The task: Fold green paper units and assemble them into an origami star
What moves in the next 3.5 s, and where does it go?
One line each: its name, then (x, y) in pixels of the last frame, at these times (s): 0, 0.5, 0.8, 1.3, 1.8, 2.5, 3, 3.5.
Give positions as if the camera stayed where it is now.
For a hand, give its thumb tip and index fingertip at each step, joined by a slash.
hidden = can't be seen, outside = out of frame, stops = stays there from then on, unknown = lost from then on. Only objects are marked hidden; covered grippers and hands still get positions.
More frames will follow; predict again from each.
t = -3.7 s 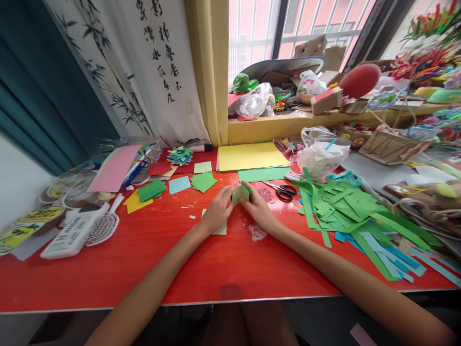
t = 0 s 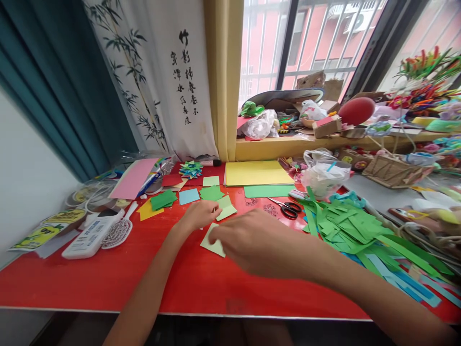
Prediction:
light green paper square: (214, 241) (218, 238) (241, 214) (246, 208) (244, 212) (246, 213) (247, 214) (246, 218)
left hand: (221, 209)/(217, 215) (214, 238)/(212, 229) (235, 217)/(232, 214) (232, 217)/(243, 213) (242, 211)/(241, 201) (242, 211)/(241, 216) (243, 212)/(244, 216) (241, 210)/(240, 221)
right hand: (226, 250)/(218, 253) (240, 225)/(242, 227) (241, 220)/(240, 225) (252, 208)/(245, 209) (248, 212)/(245, 215) (249, 212)/(245, 215) (249, 212)/(248, 216) (248, 213)/(250, 218)

